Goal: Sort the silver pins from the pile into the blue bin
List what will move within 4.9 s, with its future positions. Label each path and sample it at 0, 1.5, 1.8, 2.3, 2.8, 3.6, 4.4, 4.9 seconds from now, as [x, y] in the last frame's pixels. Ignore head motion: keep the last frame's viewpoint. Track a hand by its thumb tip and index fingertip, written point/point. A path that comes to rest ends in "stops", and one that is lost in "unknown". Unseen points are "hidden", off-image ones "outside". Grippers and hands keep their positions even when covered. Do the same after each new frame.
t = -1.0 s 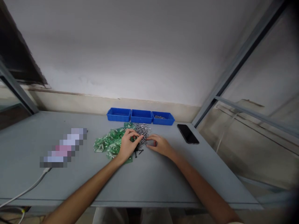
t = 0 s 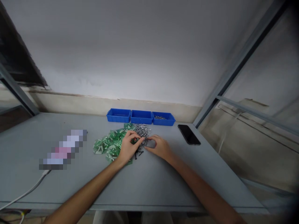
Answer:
silver pin: [146, 142] [148, 144] [148, 144] [145, 143] [146, 140] [155, 128] hidden hidden
left hand: [143, 138]/[141, 140] [143, 138]/[141, 140] [143, 138]/[141, 141] [146, 141]/[146, 143] [145, 139]/[145, 141] [144, 139]/[141, 131] [139, 136]/[140, 136] [144, 142]/[143, 142]
right hand: [146, 147]/[147, 139] [148, 149]/[147, 140] [147, 150]/[148, 140] [145, 150]/[145, 137] [150, 142]/[149, 140] [159, 127]/[159, 128] [149, 143]/[147, 135] [150, 143]/[147, 141]

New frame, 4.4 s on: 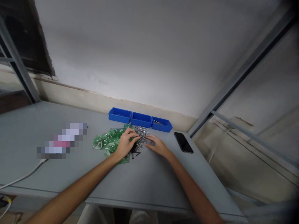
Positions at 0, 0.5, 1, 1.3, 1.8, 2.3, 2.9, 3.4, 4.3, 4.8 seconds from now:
silver pin: hidden hidden [148, 139] [146, 143] [144, 144] [145, 145] [145, 145] [146, 144] [162, 132] hidden
left hand: [139, 136]/[140, 137] [143, 143]/[142, 143] [145, 144]/[145, 144] [147, 146]/[145, 146] [143, 139]/[143, 144] [146, 144]/[143, 143] [144, 142]/[141, 141] [144, 142]/[142, 141] [149, 156]/[152, 155] [149, 154]/[147, 154]
right hand: [146, 145]/[145, 137] [148, 144]/[145, 143] [150, 141]/[149, 140] [147, 143]/[147, 142] [145, 145]/[142, 144] [145, 145]/[144, 145] [144, 147]/[145, 142] [145, 146]/[144, 142] [164, 130]/[163, 131] [153, 139]/[152, 137]

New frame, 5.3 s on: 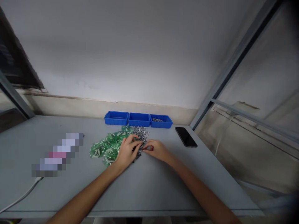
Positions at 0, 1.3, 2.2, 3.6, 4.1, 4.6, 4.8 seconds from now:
silver pin: [142, 149] [144, 146] [143, 145] [154, 135] [154, 120] hidden hidden
left hand: [140, 144]/[143, 143] [143, 146]/[145, 145] [146, 149]/[148, 149] [145, 148]/[143, 146] [141, 143]/[140, 143] [138, 140]/[139, 143] [140, 142]/[140, 144]
right hand: [145, 151]/[143, 149] [143, 147]/[142, 150] [145, 145]/[143, 144] [156, 134]/[154, 135] [156, 125]/[155, 120] [146, 148]/[141, 147] [146, 148]/[143, 145]

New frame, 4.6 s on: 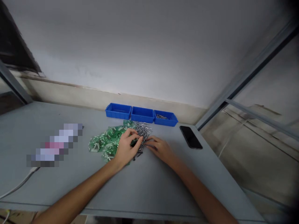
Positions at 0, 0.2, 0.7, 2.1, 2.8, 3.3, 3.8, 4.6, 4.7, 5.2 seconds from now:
silver pin: hidden hidden [146, 142] [147, 140] [163, 124] hidden hidden hidden hidden hidden
silver pin: hidden hidden hidden hidden hidden hidden [146, 143] [149, 137] stops
left hand: [141, 137]/[141, 140] [143, 140]/[142, 142] [140, 137]/[140, 141] [144, 139]/[143, 139] [140, 138]/[141, 138] [138, 134]/[138, 135] [146, 145]/[142, 146] [145, 142]/[143, 145] [145, 141]/[145, 142] [146, 142]/[147, 138]
right hand: [148, 146]/[143, 144] [148, 145]/[144, 142] [149, 144]/[146, 140] [148, 141]/[148, 141] [167, 121]/[164, 121] [150, 137]/[150, 136] [145, 146]/[146, 143] [152, 139]/[150, 136] stops

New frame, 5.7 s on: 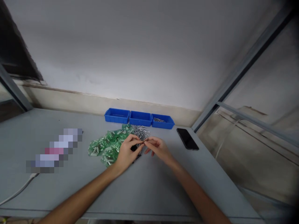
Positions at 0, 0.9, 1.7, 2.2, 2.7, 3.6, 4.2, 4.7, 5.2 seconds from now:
silver pin: hidden hidden hidden [144, 143] [145, 141] [149, 137] [159, 120] hidden hidden
left hand: [142, 143]/[145, 142] [144, 145]/[144, 144] [140, 142]/[135, 145] [142, 142]/[140, 147] [142, 144]/[142, 144] [144, 146]/[143, 142] [143, 143]/[141, 144] [138, 138]/[140, 138] [140, 142]/[136, 144]
right hand: [145, 142]/[144, 142] [150, 138]/[147, 137] [144, 141]/[144, 135] [144, 144]/[144, 139] [147, 139]/[146, 135] [153, 134]/[151, 134] [161, 120]/[160, 118] [147, 143]/[145, 138] [147, 143]/[146, 142]

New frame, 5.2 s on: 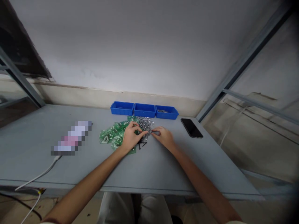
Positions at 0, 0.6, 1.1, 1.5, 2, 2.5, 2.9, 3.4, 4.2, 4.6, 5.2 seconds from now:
left hand: [146, 131]/[142, 133] [145, 130]/[144, 133] [145, 132]/[145, 135] [146, 131]/[145, 135] [146, 132]/[145, 135] [146, 132]/[146, 136] [147, 134]/[147, 137] [145, 131]/[148, 130] [149, 133]/[148, 139] [151, 135]/[152, 137] [149, 133]/[151, 137]
right hand: [152, 133]/[151, 132] [154, 136]/[152, 132] [151, 136]/[150, 128] [152, 141]/[150, 127] [151, 140]/[152, 132] [152, 139]/[152, 131] [152, 140]/[150, 129] [153, 140]/[152, 131] [151, 132]/[149, 130] [152, 128]/[152, 120] [151, 132]/[148, 127]

